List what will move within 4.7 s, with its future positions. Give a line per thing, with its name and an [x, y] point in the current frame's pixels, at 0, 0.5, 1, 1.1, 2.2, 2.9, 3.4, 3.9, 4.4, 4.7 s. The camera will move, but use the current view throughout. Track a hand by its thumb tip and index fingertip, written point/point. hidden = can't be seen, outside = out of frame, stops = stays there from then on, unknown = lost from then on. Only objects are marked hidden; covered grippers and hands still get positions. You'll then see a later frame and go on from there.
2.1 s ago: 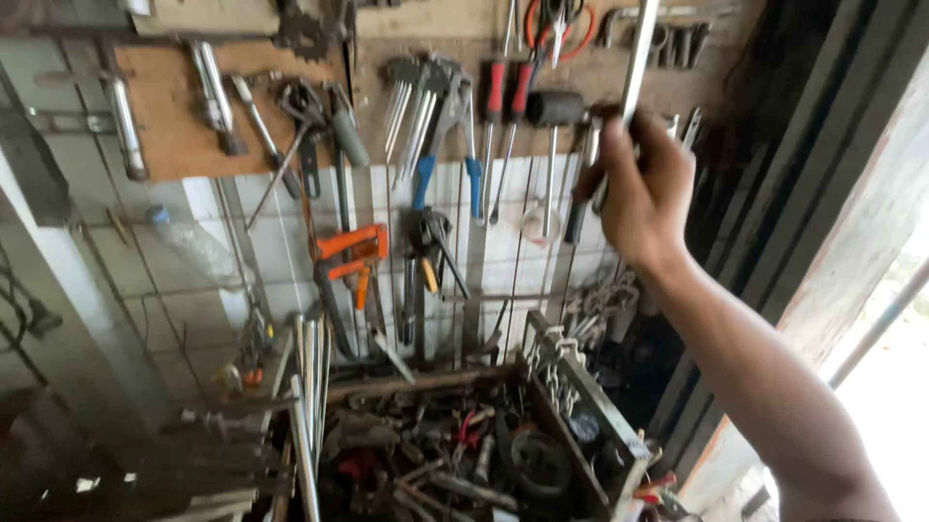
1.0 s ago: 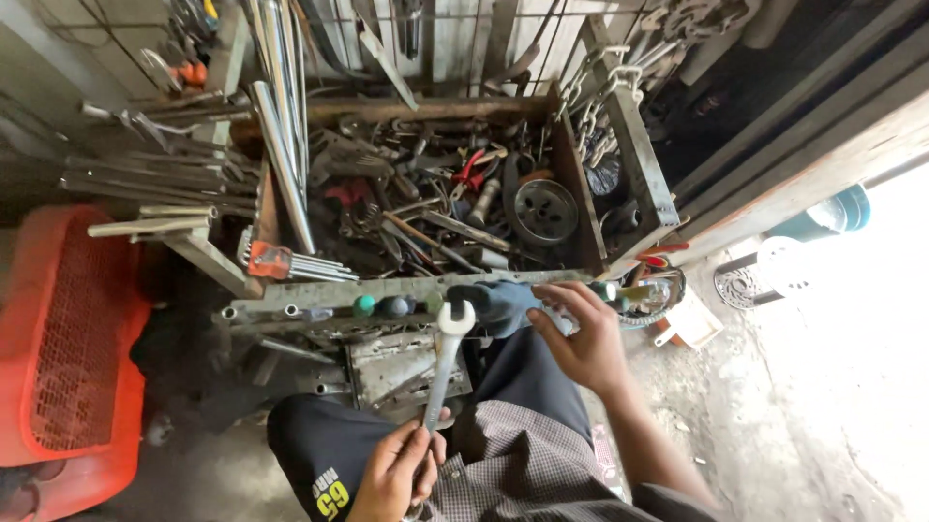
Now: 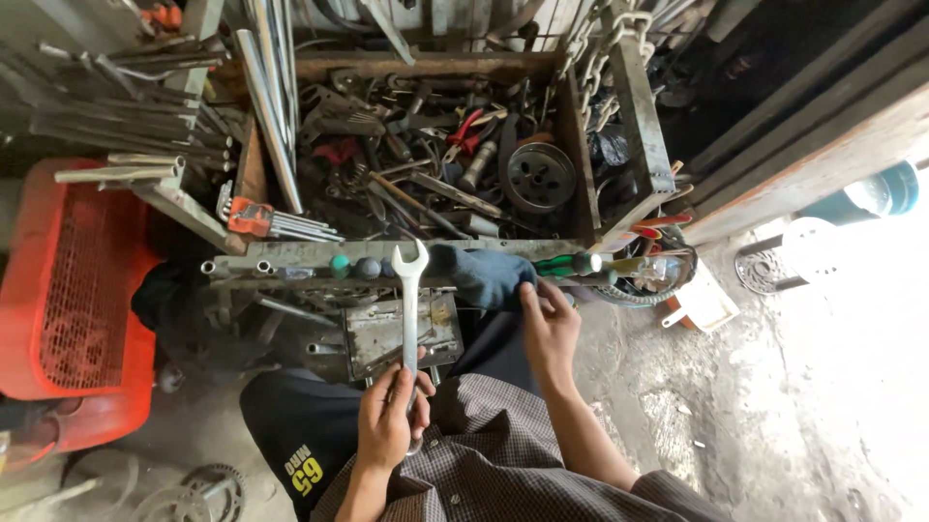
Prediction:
silver combination wrench: [411, 341] [345, 361] [202, 435] [215, 433] [356, 402] [384, 407] [374, 409] [374, 402] [386, 403] [382, 405]
dark blue rag: [489, 276] [442, 281] [294, 348] [283, 355] [295, 383] [310, 368] [322, 363] [328, 352] [335, 347] [325, 354]
left hand: [405, 371]/[423, 351] [351, 395]/[367, 369] [214, 463]/[225, 433] [228, 463]/[238, 432] [353, 423]/[371, 424] [370, 436]/[394, 440] [362, 441]/[381, 452] [374, 435]/[385, 441] [382, 437]/[390, 446] [384, 434]/[399, 452]
right hand: [523, 288]/[525, 287] [447, 289]/[451, 272] [324, 377]/[323, 366] [330, 389]/[329, 375] [366, 386]/[356, 378] [392, 333]/[366, 342] [384, 332]/[387, 320] [382, 338]/[378, 326] [398, 309]/[372, 323] [376, 333]/[367, 337]

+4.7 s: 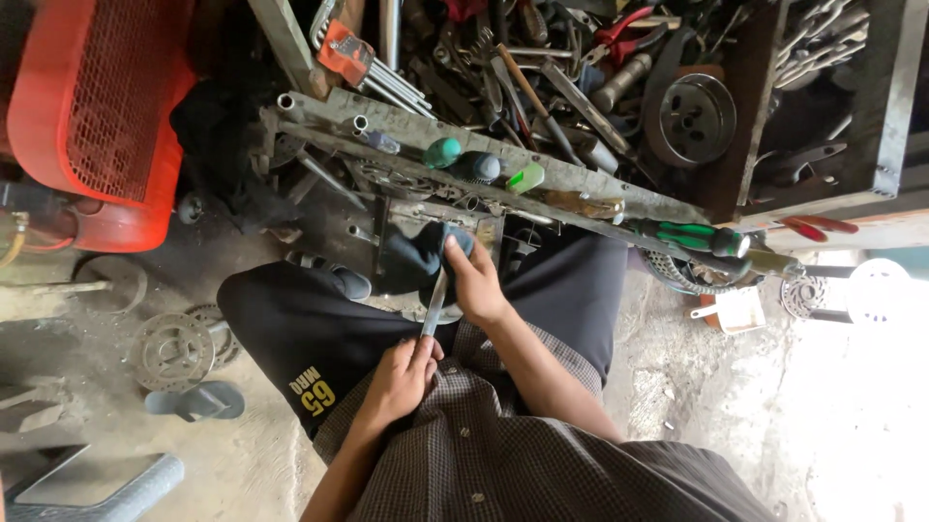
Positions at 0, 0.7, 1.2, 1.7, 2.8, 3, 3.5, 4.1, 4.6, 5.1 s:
silver combination wrench: [433, 313] [435, 309] [432, 313] [433, 309] [431, 325] [446, 329] [459, 318] [453, 307] stops
dark blue rag: [428, 254] [457, 252] [459, 245] [446, 271] [467, 281] [465, 279] [495, 259] [498, 264] [480, 264] [471, 271]
left hand: [430, 343]/[438, 363] [428, 341]/[436, 365] [420, 336]/[420, 370] [428, 334]/[437, 366] [420, 342]/[421, 374] [433, 345]/[431, 381] [443, 339]/[445, 373] [433, 341]/[443, 370] stops
right hand: [451, 239]/[438, 239] [468, 253]/[461, 233] [452, 266]/[465, 216] [465, 258]/[461, 239] [482, 251]/[462, 262] [485, 254]/[468, 261] [491, 253]/[493, 254] [521, 232]/[491, 235] [497, 237]/[471, 238] [482, 261]/[458, 262]

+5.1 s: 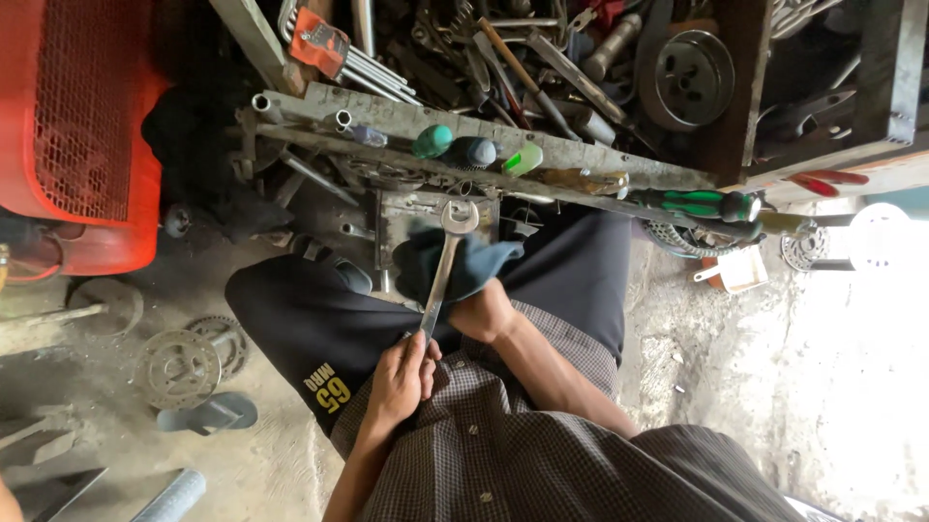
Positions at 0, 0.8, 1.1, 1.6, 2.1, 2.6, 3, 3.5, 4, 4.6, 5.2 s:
silver combination wrench: [436, 297] [442, 311] [433, 307] [394, 301] [413, 300] [439, 303] [423, 304] [417, 279] [381, 316] [408, 318] [373, 279]
dark blue rag: [456, 264] [441, 226] [455, 216] [474, 235] [476, 259] [441, 238] [446, 238] [413, 302] [425, 284] [454, 235] [466, 261]
left hand: [419, 335]/[435, 359] [430, 353]/[444, 380] [421, 346]/[427, 363] [392, 345]/[406, 361] [406, 339]/[417, 354] [422, 335]/[436, 360] [401, 333]/[422, 349] [395, 342]/[413, 350] [335, 279]/[384, 330] [394, 358]/[403, 358] [377, 331]/[387, 324]
right hand: [466, 252]/[441, 256] [458, 210]/[443, 212] [465, 207]/[452, 210] [488, 245]/[474, 234] [493, 234]/[461, 230] [461, 225]/[436, 228] [445, 239]/[437, 251] [409, 317]/[402, 332] [423, 302]/[414, 285] [463, 252]/[471, 239] [453, 272]/[452, 258]

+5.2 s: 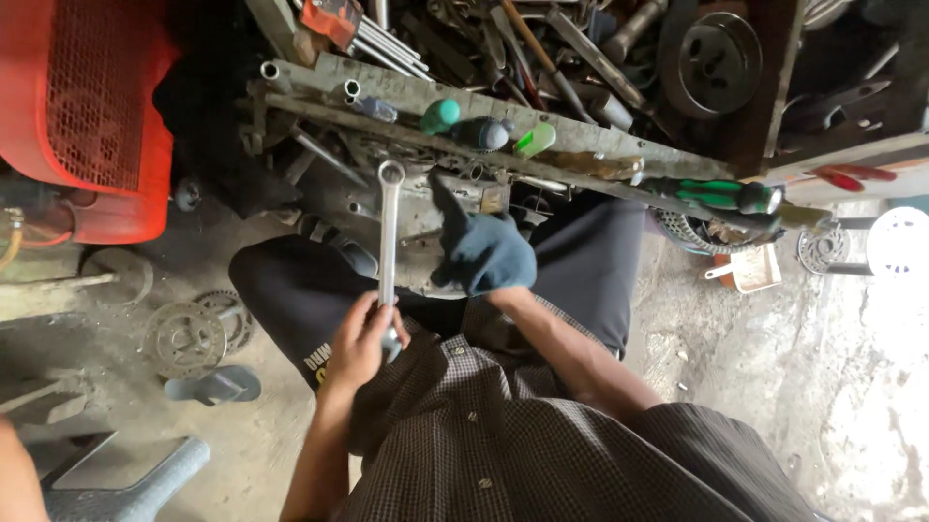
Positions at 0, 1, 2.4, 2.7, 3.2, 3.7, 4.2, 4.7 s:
silver combination wrench: [388, 261] [429, 272] [423, 291] [425, 285] [439, 283] [439, 293] stops
dark blue rag: [482, 246] [480, 224] [492, 228] [487, 235] [461, 260] [477, 231] [474, 234] [469, 245]
left hand: [390, 313]/[400, 307] [415, 308]/[411, 303] [395, 331]/[393, 320] [406, 332]/[417, 333] [427, 318]/[439, 323] [417, 344]/[431, 352] [419, 336]/[429, 344] [425, 334]/[441, 344]
right hand: [468, 258]/[468, 243] [465, 225]/[468, 224] [456, 225]/[465, 220] [478, 221]/[483, 209] [450, 258]/[450, 253] [458, 234]/[463, 217] [488, 195]/[472, 209] [472, 208]/[459, 217]

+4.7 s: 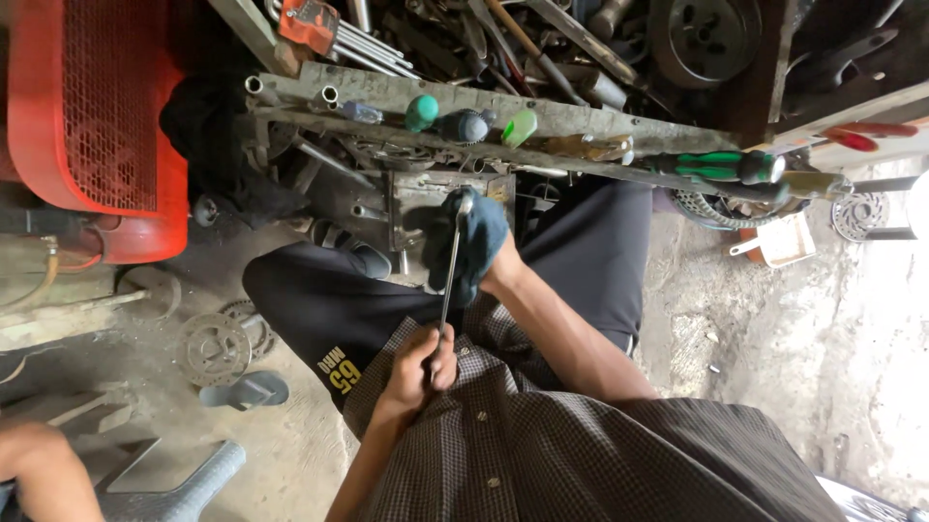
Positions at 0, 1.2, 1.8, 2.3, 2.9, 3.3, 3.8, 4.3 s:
silver combination wrench: [447, 293] [431, 284] [429, 298] [403, 288] [419, 299] stops
dark blue rag: [467, 242] [477, 218] [483, 254] [473, 224] [452, 243] [448, 235] [460, 240] [473, 235]
left hand: [430, 333]/[446, 342] [414, 335]/[435, 362] [414, 331]/[427, 358] [393, 322]/[395, 333] [423, 329]/[418, 338] [413, 323]/[399, 318] [417, 322]/[416, 317] [413, 331]/[435, 346]
right hand: [469, 205]/[456, 215] [455, 238]/[446, 204] [471, 249]/[472, 235] [449, 232]/[446, 223] [415, 252]/[411, 232] [423, 237]/[416, 230] [475, 199]/[460, 208] [488, 194]/[460, 198]

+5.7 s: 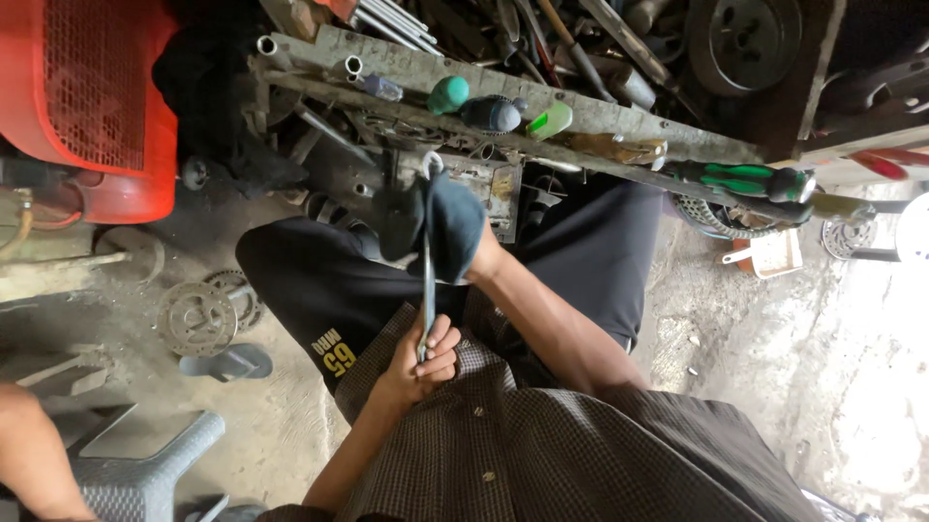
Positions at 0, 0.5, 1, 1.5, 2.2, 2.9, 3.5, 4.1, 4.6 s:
silver combination wrench: [430, 273] [417, 278] [402, 290] [396, 299] [419, 275] [418, 291] [426, 296] stops
dark blue rag: [440, 226] [442, 213] [467, 196] [465, 199] [460, 210] [458, 220] [445, 212] [456, 216] [475, 198]
left hand: [425, 307]/[427, 344] [395, 316]/[406, 351] [369, 328]/[375, 362] [367, 337]/[375, 373] [407, 322]/[395, 338] [394, 325]/[391, 338] [400, 333]/[411, 368] [393, 352]/[403, 373] [420, 349]/[409, 367]
right hand: [434, 213]/[429, 217] [429, 212]/[426, 191] [440, 210]/[441, 189] [446, 221]/[446, 193] [440, 205]/[442, 196] [466, 176]/[452, 196] [459, 169]/[438, 187] [458, 194]/[439, 198] [458, 207]/[453, 191]

